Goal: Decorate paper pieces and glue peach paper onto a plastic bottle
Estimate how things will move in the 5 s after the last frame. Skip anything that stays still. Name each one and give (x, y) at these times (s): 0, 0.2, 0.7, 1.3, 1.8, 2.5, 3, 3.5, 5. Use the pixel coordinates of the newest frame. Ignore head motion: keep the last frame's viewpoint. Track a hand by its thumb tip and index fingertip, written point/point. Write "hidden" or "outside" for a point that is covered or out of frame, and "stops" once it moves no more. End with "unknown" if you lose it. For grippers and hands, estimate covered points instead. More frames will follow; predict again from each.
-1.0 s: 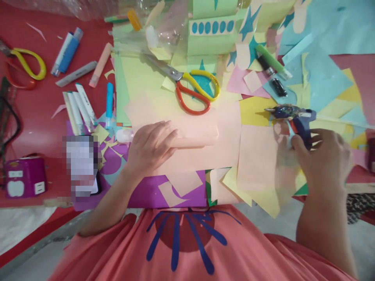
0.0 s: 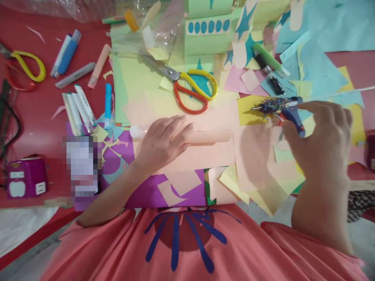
blue hot glue gun: (285, 108) (300, 101) stops
plastic bottle wrapped in peach paper: (191, 132) (193, 131) (190, 129) (188, 124) (187, 109) (189, 54) (194, 63) stops
scissors with red and yellow handles: (179, 78) (179, 78) (179, 78) (179, 78) (179, 78) (179, 78) (179, 78) (182, 88) (248, 127)
left hand: (187, 141)/(192, 127) (187, 140)/(193, 126) (184, 140)/(184, 130) (174, 139)/(172, 124) (165, 133)/(162, 113) (167, 131)/(174, 120) (151, 122)/(162, 120) (155, 121)/(142, 99) (155, 112)/(152, 100)
right hand: (280, 125)/(285, 109) (214, 145)/(207, 126) (208, 137)/(202, 128) (212, 134)/(215, 120) (216, 134)/(221, 106) (224, 72)/(217, 43) (210, 90)/(202, 86) (204, 108)/(194, 92) (298, 121)/(302, 122)

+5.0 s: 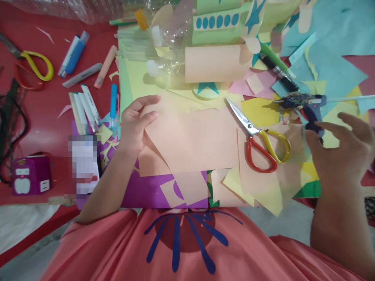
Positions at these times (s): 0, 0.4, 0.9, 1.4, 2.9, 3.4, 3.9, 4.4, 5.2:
peach paper strip: (175, 144) (186, 143) (188, 130) (192, 124) (199, 149) stops
left hand: (160, 113)/(157, 101) (184, 105)/(176, 83) (169, 99)/(165, 79) (188, 124)/(178, 102) (191, 131)/(189, 127) (193, 129)/(197, 126) (194, 128)/(196, 127) (193, 128)/(196, 127) (192, 128)/(196, 124)
right hand: (303, 124)/(307, 125) (207, 156)/(186, 150) (191, 156)/(187, 157) unknown

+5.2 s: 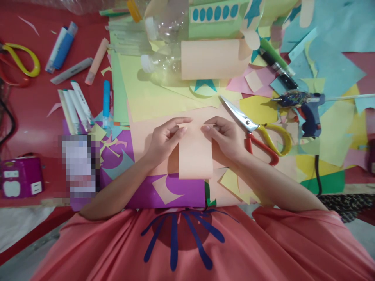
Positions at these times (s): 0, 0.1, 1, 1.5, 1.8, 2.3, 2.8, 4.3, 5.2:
peach paper strip: (195, 149) (195, 149) (194, 151) (195, 151) (199, 129) (194, 116) (197, 112) (192, 116) (195, 116)
left hand: (189, 128)/(193, 123) (189, 128)/(193, 125) (188, 128)/(193, 126) (191, 143)/(197, 118) (181, 136)/(184, 107) (166, 112)/(151, 89) (163, 109)/(146, 86) (163, 123)/(161, 111) (167, 134)/(158, 101)

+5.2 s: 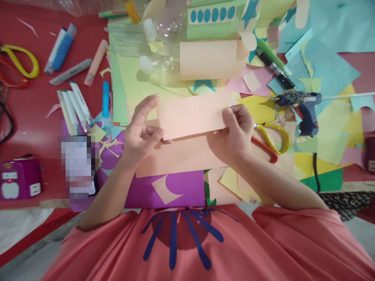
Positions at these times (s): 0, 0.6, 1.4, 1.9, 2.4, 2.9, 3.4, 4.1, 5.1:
peach paper strip: (193, 116) (195, 134) stops
black pen: (276, 70) (276, 70) (276, 70) (272, 58) (306, 73) (230, 122) (243, 119) hidden (241, 126)
left hand: (166, 133)/(157, 101) (195, 154)/(207, 147) (208, 170)/(218, 150) (204, 164)/(218, 150) (204, 163)/(214, 151) (194, 145)/(201, 142) (188, 142)/(185, 115) stops
right hand: (224, 109)/(227, 120) (201, 108)/(207, 113) (286, 52)/(280, 77) (279, 64)/(279, 82) (274, 97)/(266, 89) (228, 110)/(207, 101) (239, 104)/(224, 103) unknown

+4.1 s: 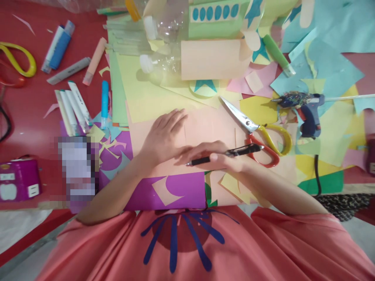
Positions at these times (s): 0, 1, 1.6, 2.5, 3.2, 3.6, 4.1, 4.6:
black pen: hidden (245, 130) (220, 139) stops

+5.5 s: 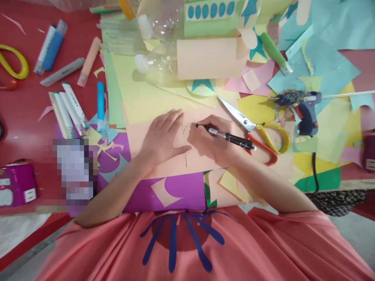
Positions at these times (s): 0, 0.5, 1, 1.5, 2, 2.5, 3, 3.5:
peach paper strip: (196, 145) (196, 145) (196, 145) (196, 145) (196, 145) (196, 145) (199, 138) (201, 136)
black pen: (226, 136) (236, 134) (245, 130) (250, 125) (253, 123) (266, 128) (222, 132) (247, 128)
left hand: (188, 145)/(184, 115) (188, 145)/(184, 114) (188, 145)/(183, 114) (188, 145)/(183, 114) (188, 145)/(183, 114) (188, 145)/(183, 114) (188, 145)/(185, 114) (194, 142)/(182, 106)
right hand: (198, 128)/(198, 132) (206, 124)/(207, 130) (211, 125)/(219, 133) (215, 124)/(226, 131) (217, 125)/(226, 132) (231, 110)/(218, 113) (210, 122)/(204, 108) (216, 115)/(226, 99)

